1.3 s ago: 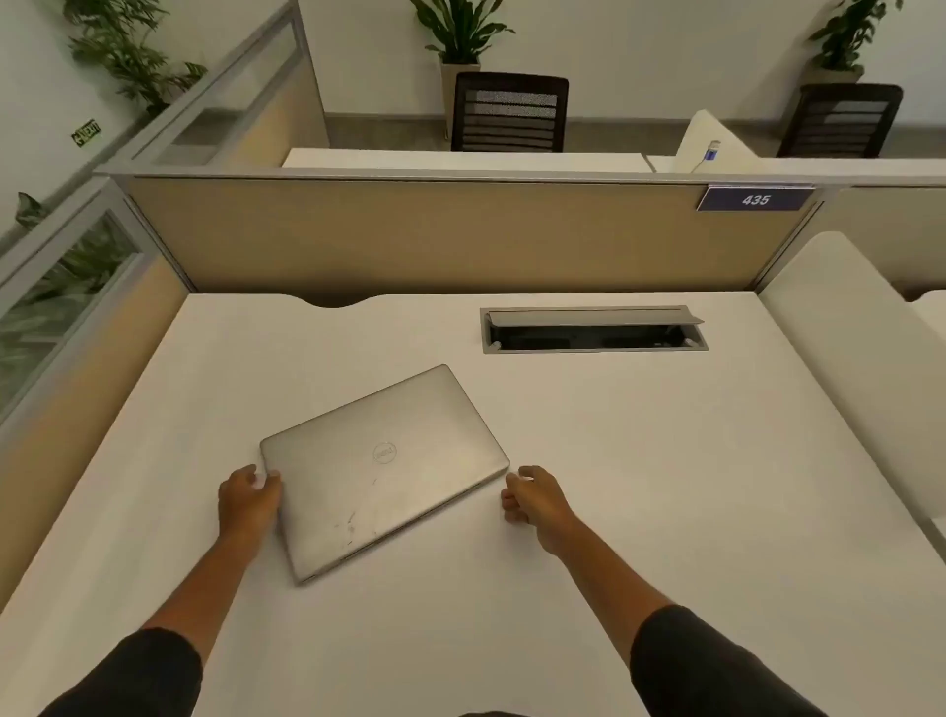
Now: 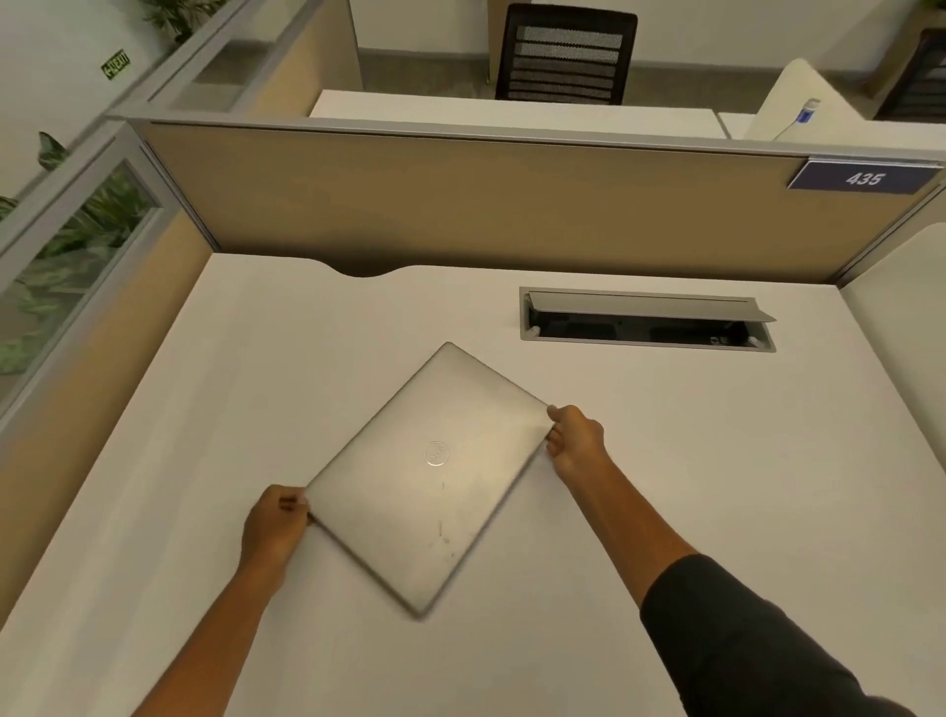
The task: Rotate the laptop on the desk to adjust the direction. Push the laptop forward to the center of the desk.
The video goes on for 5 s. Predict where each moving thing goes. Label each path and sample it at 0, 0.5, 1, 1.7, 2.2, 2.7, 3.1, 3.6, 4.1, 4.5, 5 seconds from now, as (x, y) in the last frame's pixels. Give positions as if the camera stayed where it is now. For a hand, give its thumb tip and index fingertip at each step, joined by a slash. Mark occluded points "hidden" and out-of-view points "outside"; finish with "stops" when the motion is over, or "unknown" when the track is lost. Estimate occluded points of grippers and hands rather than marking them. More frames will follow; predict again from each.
silver Dell laptop: (435, 460) (466, 471) (469, 466) (481, 469) (504, 475) (501, 473) (503, 472) (509, 466) (525, 456) stops
left hand: (301, 506)/(306, 504) (358, 581)/(362, 589) (417, 456)/(395, 456) (420, 478)/(433, 497) (449, 505)/(474, 523) (398, 432)/(383, 450) (415, 427)/(397, 420) (422, 430)/(398, 430) (430, 472)/(406, 465) (440, 429)/(418, 424) (436, 392)/(432, 422)
right hand: (545, 421)/(547, 422) (534, 403)/(558, 395) (541, 517)/(546, 497) (544, 473)/(569, 468) (542, 441)/(549, 434) (586, 492)/(616, 493) (598, 506)/(628, 518) (614, 484)/(628, 494) (630, 439)/(648, 441) (630, 495)/(636, 495) (640, 493)/(661, 502)

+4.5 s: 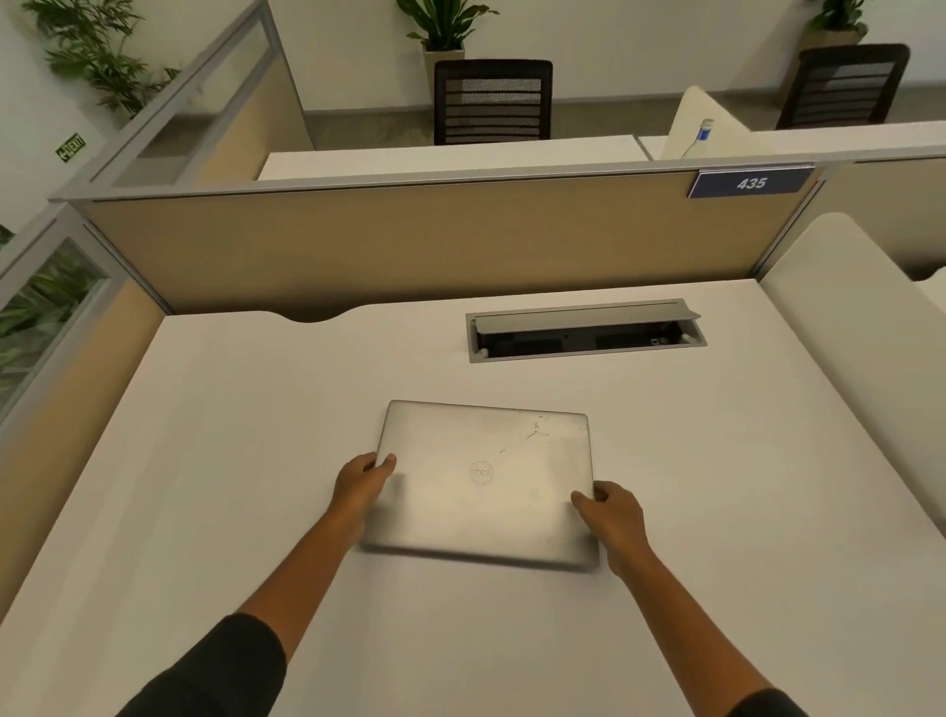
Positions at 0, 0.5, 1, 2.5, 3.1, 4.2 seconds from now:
silver Dell laptop: (480, 473) (482, 468) (490, 443) stops
left hand: (393, 458)/(374, 456) (386, 422)/(390, 452) (377, 409)/(413, 439) (365, 394)/(408, 419) (363, 404)/(391, 432) (379, 400)/(403, 435)
right hand: (579, 497)/(584, 496) (589, 493)/(606, 499) (599, 457)/(609, 457) (601, 453)/(599, 451) (599, 455)/(600, 455) (576, 450)/(586, 454)

